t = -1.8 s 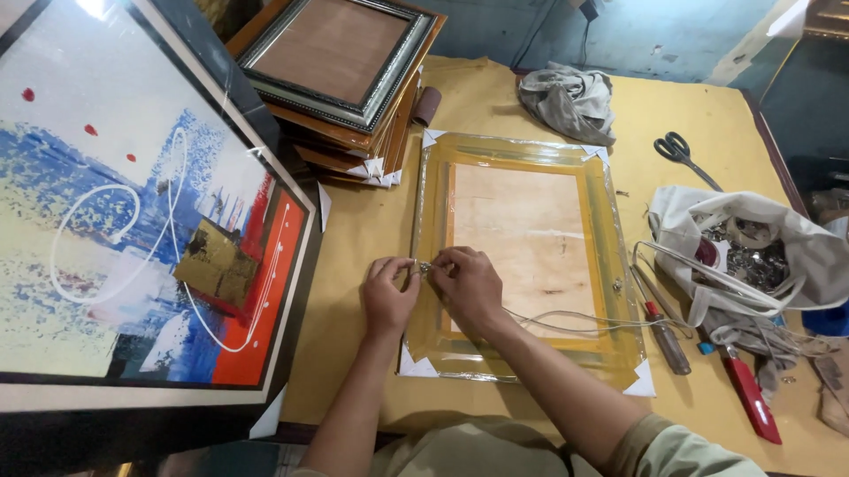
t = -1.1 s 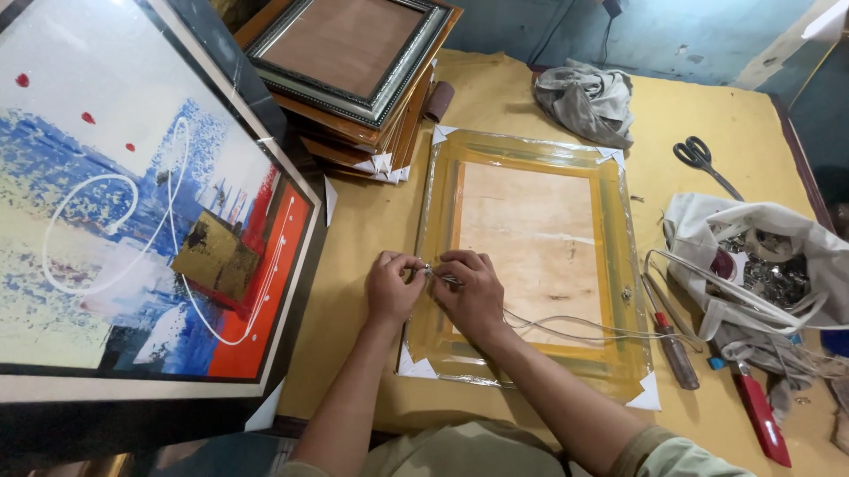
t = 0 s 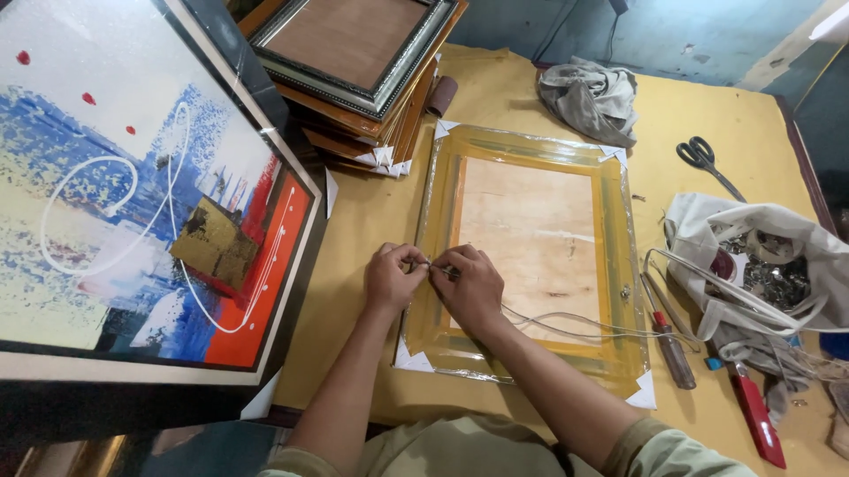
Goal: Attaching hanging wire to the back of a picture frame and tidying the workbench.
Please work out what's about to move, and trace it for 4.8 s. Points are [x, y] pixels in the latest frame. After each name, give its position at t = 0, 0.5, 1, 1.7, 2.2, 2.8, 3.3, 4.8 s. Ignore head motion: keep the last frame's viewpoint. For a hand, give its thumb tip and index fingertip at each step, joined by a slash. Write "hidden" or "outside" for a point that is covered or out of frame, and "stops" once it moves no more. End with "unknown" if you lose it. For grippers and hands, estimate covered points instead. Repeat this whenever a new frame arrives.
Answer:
right hand: [433, 271]/[436, 271] [432, 271]/[437, 270] [429, 268]/[437, 268] [430, 268]/[436, 269] [436, 270]/[439, 266] [434, 269]/[440, 255] [431, 272]/[436, 257] [469, 283]/[470, 263]

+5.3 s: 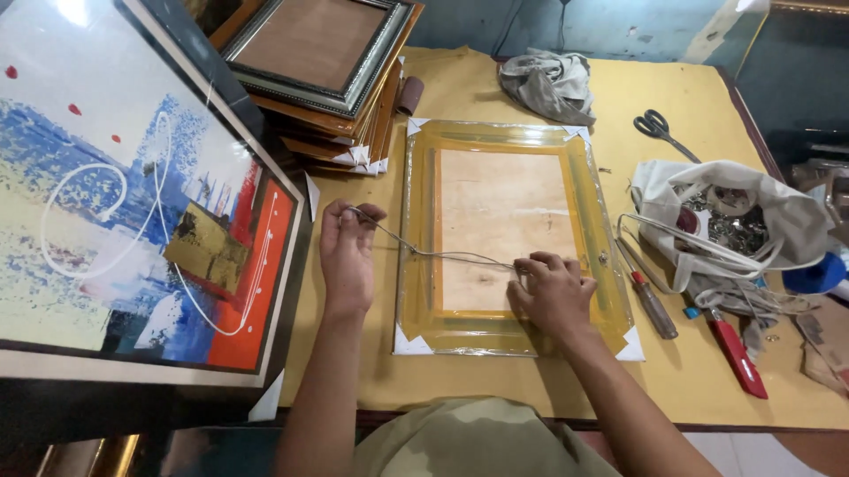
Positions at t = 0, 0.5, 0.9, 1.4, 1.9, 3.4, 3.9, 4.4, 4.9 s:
gray hanging wire: [458, 257] [517, 275] [529, 248] [524, 264] [527, 266] [676, 206] [598, 270] [562, 282] [551, 297]
left hand: [349, 213]/[352, 205] [495, 273]/[485, 263] [515, 271]/[520, 261] [531, 274]/[536, 256] [536, 272]/[538, 259] [453, 262]/[435, 233] [649, 285]/[648, 262] [697, 299]/[681, 301] [678, 267]/[672, 259]
right hand: [513, 284]/[517, 266] [555, 270]/[561, 303] [580, 272]/[570, 234] [538, 270]/[534, 263] [558, 259]/[555, 265] outside [843, 227]/outside [706, 285]/[676, 286] [682, 272]/[667, 272]

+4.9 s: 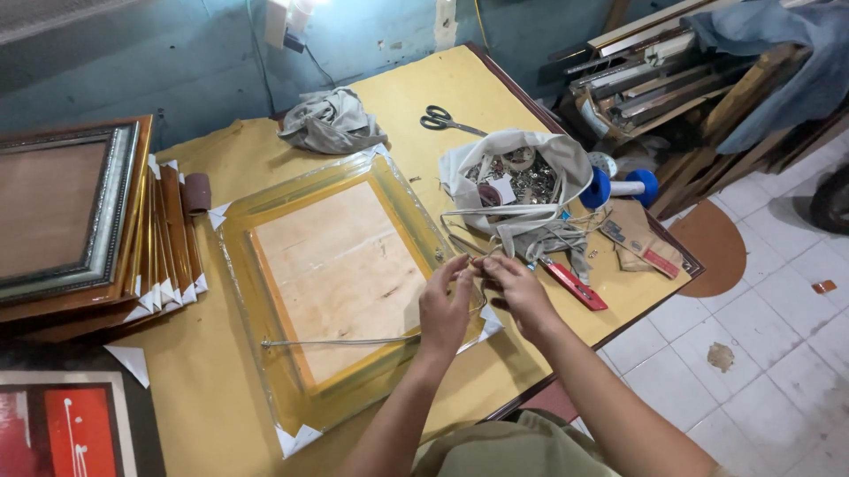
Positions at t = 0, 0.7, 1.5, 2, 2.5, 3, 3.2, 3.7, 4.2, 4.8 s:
gray hanging wire: [391, 341] [378, 342] stops
left hand: [467, 267]/[467, 256] [428, 266]/[429, 263] [434, 263]/[431, 264] stops
right hand: [483, 259]/[477, 260] [451, 264]/[446, 253] [447, 259]/[441, 254] [445, 257]/[439, 252] [444, 256]/[450, 255] [449, 263]/[454, 258] [449, 263]/[454, 258] [450, 263]/[453, 258] [450, 261]/[444, 255] [442, 259]/[438, 254]

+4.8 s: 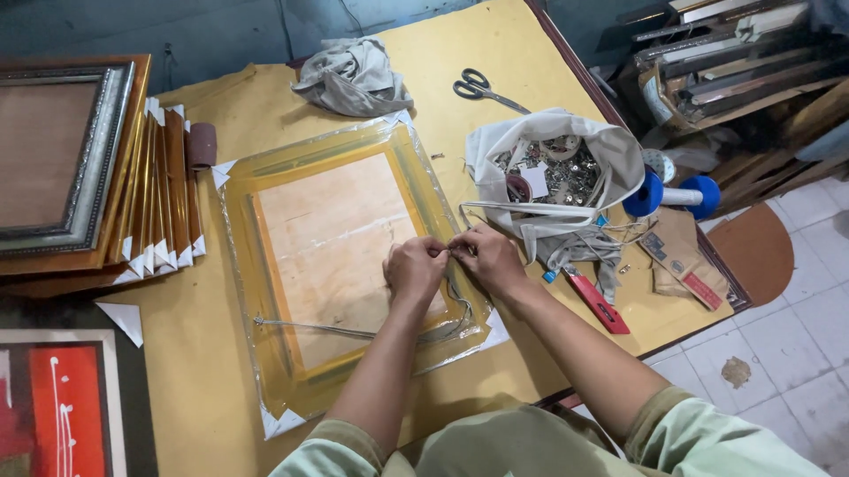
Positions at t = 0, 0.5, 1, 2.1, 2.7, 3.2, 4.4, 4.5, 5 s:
gray hanging wire: [369, 334] [369, 335] [368, 332] [365, 321] [361, 345] [354, 312] [368, 310] stops
left hand: [444, 254]/[444, 251] [449, 256]/[448, 248] [441, 251]/[437, 244] [430, 333]/[404, 315] [438, 390]/[407, 351] [423, 288]/[420, 284] [444, 266]/[428, 257] [437, 267]/[432, 283] [437, 294]/[424, 317]
right hand: [455, 253]/[452, 246] [469, 246]/[471, 240] [501, 241]/[509, 241] [443, 304]/[437, 296] [439, 292]/[436, 277] [437, 295]/[429, 293] [458, 265]/[457, 248] [466, 252]/[468, 235] [472, 226]/[471, 223]

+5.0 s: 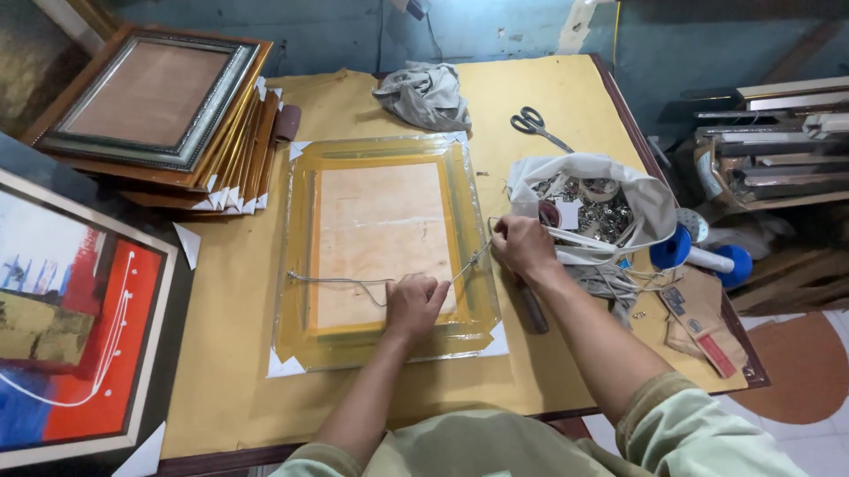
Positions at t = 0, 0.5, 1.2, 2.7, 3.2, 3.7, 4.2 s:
left hand: [447, 286]/[431, 304] [452, 300]/[448, 292] [452, 264]/[451, 258] [464, 260]/[466, 259] [456, 269]/[456, 275] [444, 266]/[445, 274] [435, 275]/[433, 277]
right hand: [494, 238]/[495, 236] [458, 275]/[455, 265] [462, 269]/[455, 263] [465, 267]/[467, 262] [478, 260]/[480, 261] [460, 276]/[458, 267] [467, 252]/[470, 241]

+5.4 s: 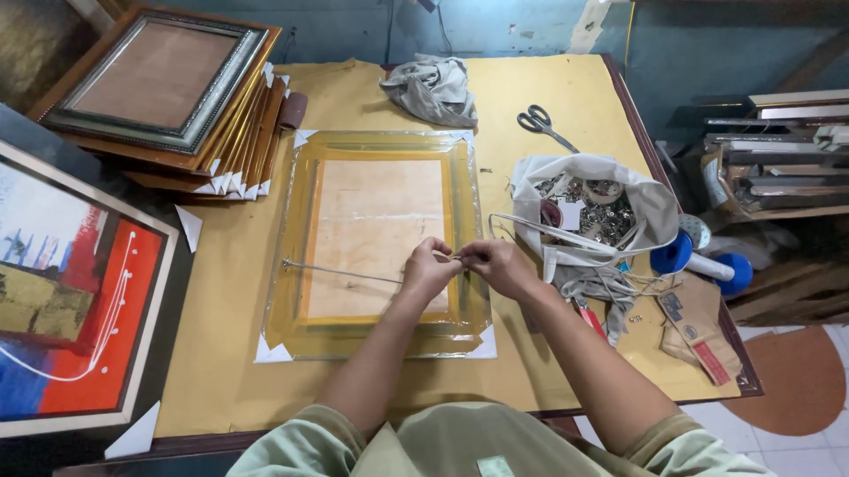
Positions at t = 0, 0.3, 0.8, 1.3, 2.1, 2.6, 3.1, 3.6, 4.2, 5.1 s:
framed pink flower painting with taped backing: [378, 240] [378, 240] [378, 240] [378, 240] [378, 240] [378, 241] [384, 166] [364, 101] [298, 135] [14, 279]
gray hanging wire: [374, 277] [377, 275] [376, 278] [375, 278] [376, 293] [350, 315] hidden hidden hidden hidden
left hand: [458, 268]/[448, 255] [456, 256]/[442, 249] [461, 254]/[449, 248] [460, 256]/[453, 248] [452, 300]/[432, 297] [404, 361]/[392, 337] [409, 172]/[344, 160] [187, 60]/[101, 71] [163, 241]/[168, 251] outside
right hand: [465, 262]/[458, 256] [475, 262]/[461, 240] [473, 255]/[490, 226] [463, 258]/[474, 244] [486, 258]/[495, 245] [471, 272]/[478, 254] [601, 139]/[528, 117] [509, 66]/[495, 60] [421, 78]/[395, 74] [11, 147]/[7, 127]

